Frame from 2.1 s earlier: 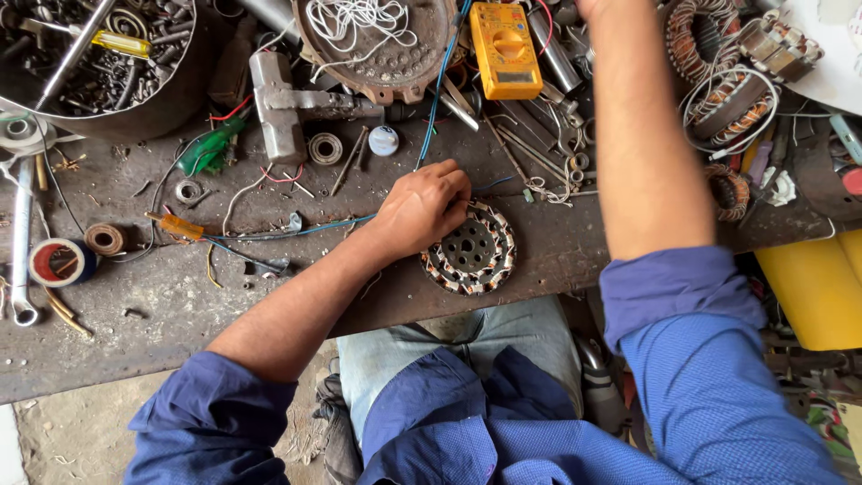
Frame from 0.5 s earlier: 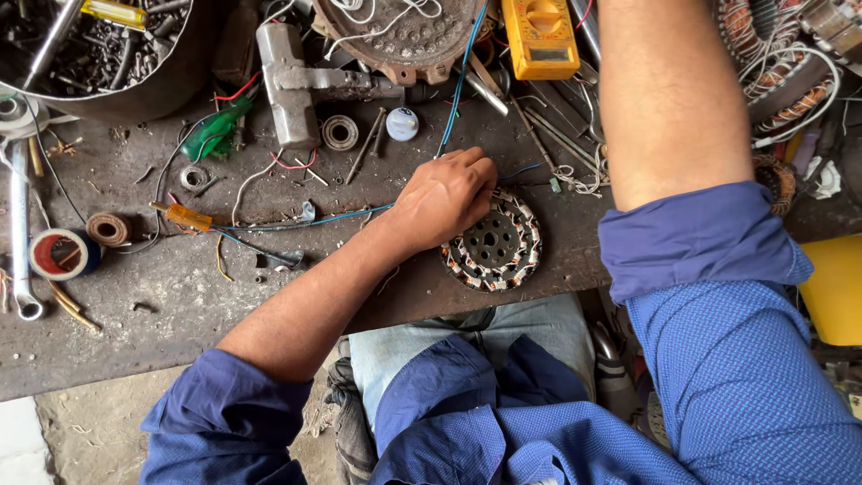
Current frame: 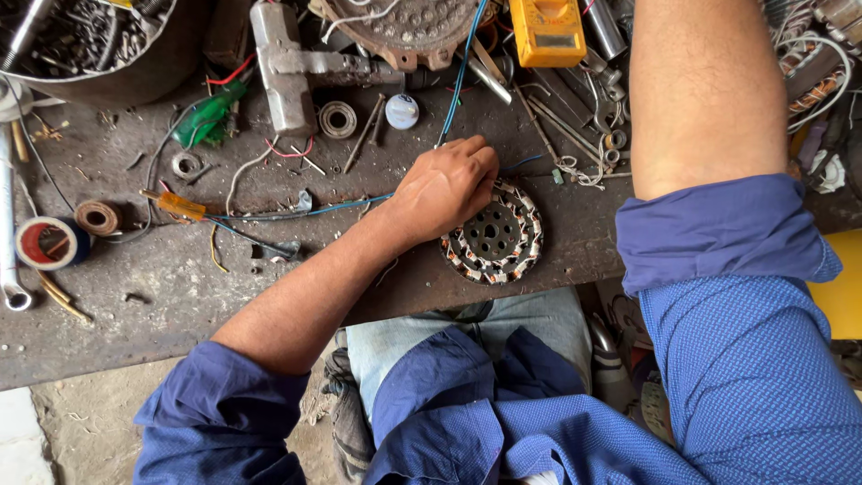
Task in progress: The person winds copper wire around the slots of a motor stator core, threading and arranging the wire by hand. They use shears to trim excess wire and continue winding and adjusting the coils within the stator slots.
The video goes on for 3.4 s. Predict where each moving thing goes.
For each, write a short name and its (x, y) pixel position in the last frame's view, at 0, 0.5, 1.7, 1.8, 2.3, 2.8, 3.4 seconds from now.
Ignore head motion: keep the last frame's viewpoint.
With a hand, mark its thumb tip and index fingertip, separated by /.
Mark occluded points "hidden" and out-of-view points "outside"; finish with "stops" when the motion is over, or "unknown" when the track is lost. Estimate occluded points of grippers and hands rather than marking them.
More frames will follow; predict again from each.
left hand: (484, 188)/(483, 178) (482, 192)/(481, 183) (485, 212)/(477, 198) (483, 211)/(479, 198) (476, 188)/(471, 177) (489, 187)/(478, 176) (488, 189)/(479, 179)

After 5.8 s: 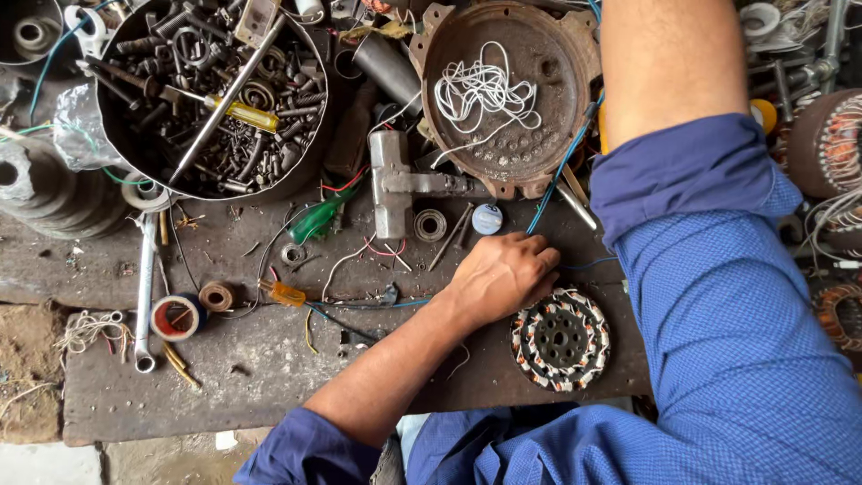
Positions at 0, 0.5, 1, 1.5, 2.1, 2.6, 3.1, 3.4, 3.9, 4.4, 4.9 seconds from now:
round copper-wound stator with perforated core: (560, 339) (560, 339) (560, 339) (559, 358) (557, 347) (551, 346) (551, 343) (551, 343) (543, 346) (543, 334) (546, 345)
left hand: (553, 283)/(544, 267) (558, 276)/(546, 260) (568, 300)/(551, 281) (561, 316)/(559, 312) (553, 301)/(551, 297) (553, 302)/(553, 299) (555, 295)/(553, 289) (553, 298)/(549, 289) (558, 290)/(551, 282) (541, 287)/(540, 278) (539, 293)/(538, 282)

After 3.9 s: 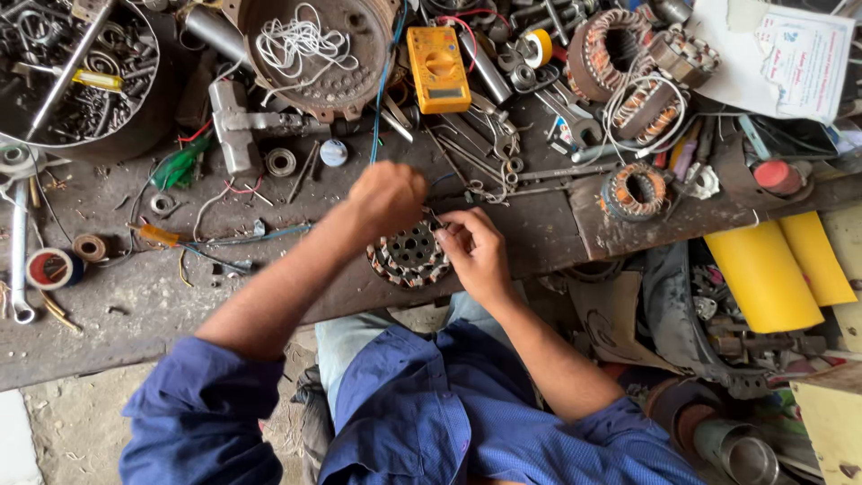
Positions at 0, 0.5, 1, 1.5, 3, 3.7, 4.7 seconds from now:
round copper-wound stator with perforated core: (409, 247) (408, 237) (408, 241) (413, 246) (424, 258) (424, 266) (433, 252)
left hand: (414, 196)/(410, 193) (404, 201)/(404, 195) (399, 203)/(395, 193) (404, 210)/(409, 204) (411, 216)/(404, 211) (388, 221)/(387, 215) (414, 216)/(407, 211)
right hand: (440, 233)/(443, 220) (432, 234)/(441, 219) (425, 237)/(441, 215) (423, 243)/(440, 227) (426, 263)/(442, 242) (426, 260)/(441, 234) (433, 248)/(449, 229)

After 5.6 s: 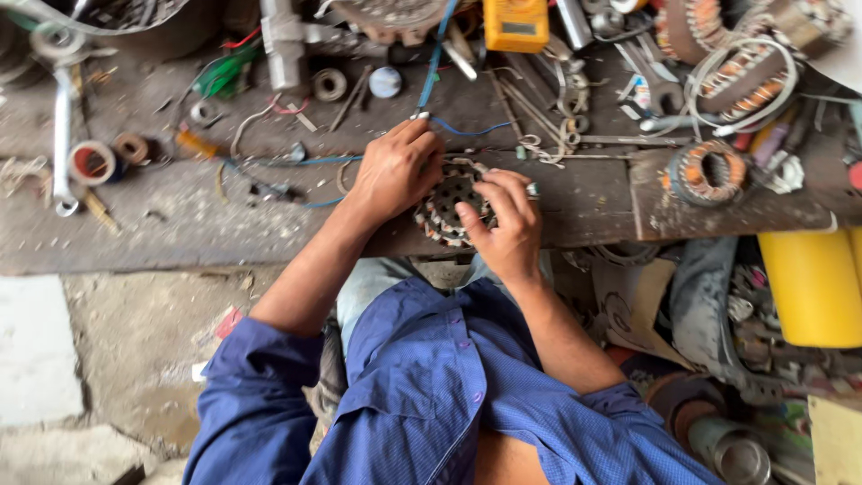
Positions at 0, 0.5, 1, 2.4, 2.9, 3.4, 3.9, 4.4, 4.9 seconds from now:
large metal shears: hidden hidden hidden hidden hidden (581, 4) (495, 253) (515, 253) (546, 252)
left hand: (436, 166)/(433, 154) (439, 161)/(435, 159) (442, 164)/(435, 153) (497, 113)/(475, 109) (496, 108)/(470, 104) (478, 115)/(451, 117) (497, 224)/(485, 243) (513, 218)/(485, 238) (497, 196)/(479, 192)

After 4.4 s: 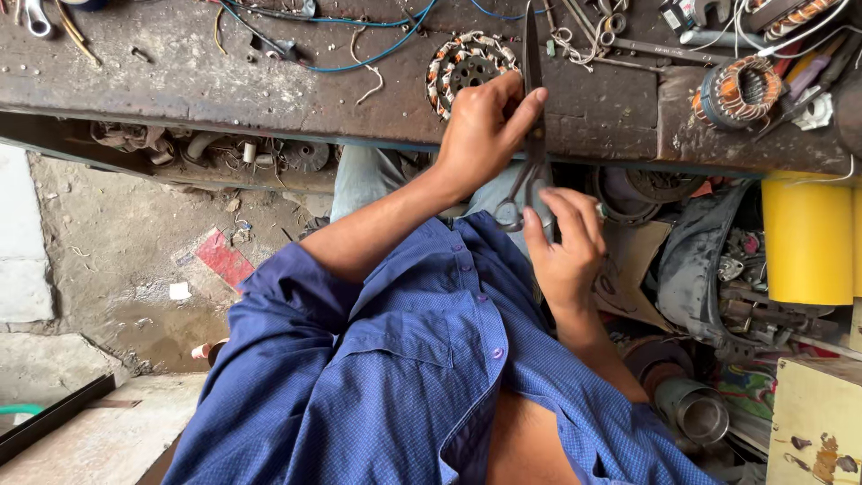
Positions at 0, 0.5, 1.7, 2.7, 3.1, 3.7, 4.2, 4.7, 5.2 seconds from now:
large metal shears: (535, 135) (558, 157) (540, 94) (532, 82) (530, 85) (530, 90) (520, 79) stops
left hand: (541, 92)/(505, 116) (524, 73)/(505, 67) (458, 17)/(461, 11) (458, 14)/(460, 6) (460, 15)/(462, 9) stops
right hand: (530, 214)/(544, 198) (542, 207)/(558, 193) (534, 171)/(569, 136) (537, 158)/(564, 120) (531, 159)/(559, 126) (525, 163)/(553, 137) (512, 153)/(547, 122) (510, 156)/(545, 131) (504, 155)/(542, 130)

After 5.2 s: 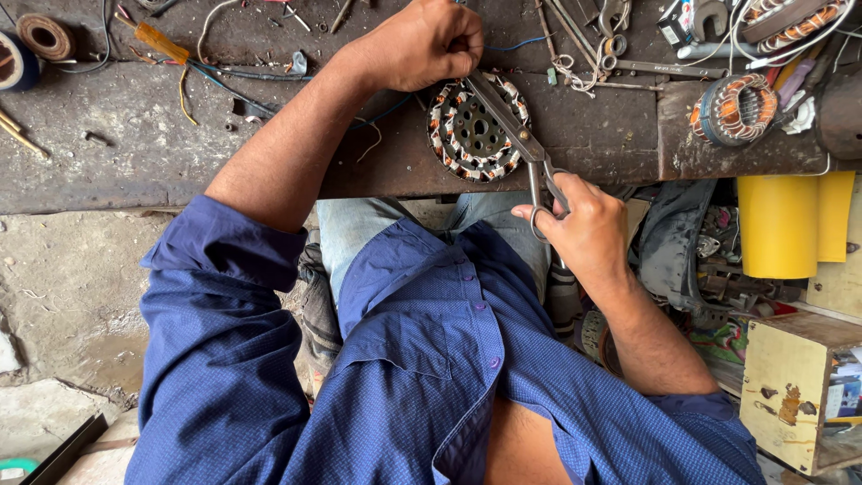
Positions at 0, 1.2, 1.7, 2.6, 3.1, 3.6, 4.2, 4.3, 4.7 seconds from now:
round copper-wound stator with perforated core: (480, 127) (480, 127) (480, 127) (483, 145) (485, 146) (488, 155) (494, 173) stops
large metal shears: (527, 140) (558, 169) (605, 157) (615, 126) stops
left hand: (460, 64)/(464, 59) (470, 36)/(470, 21) (474, 65)/(468, 58) (520, 198)/(452, 113) (510, 204)/(472, 115) (518, 215)/(500, 142) (519, 135)/(500, 134) (512, 130)/(493, 132) (508, 152)/(512, 136)
right hand: (515, 210)/(552, 183) (536, 224)/(565, 217) (582, 210)/(602, 205) (548, 232)/(562, 222) (524, 155)/(536, 133) (538, 114)/(528, 114) (552, 143)/(548, 132) (547, 143)/(546, 133) (547, 135)/(541, 127)

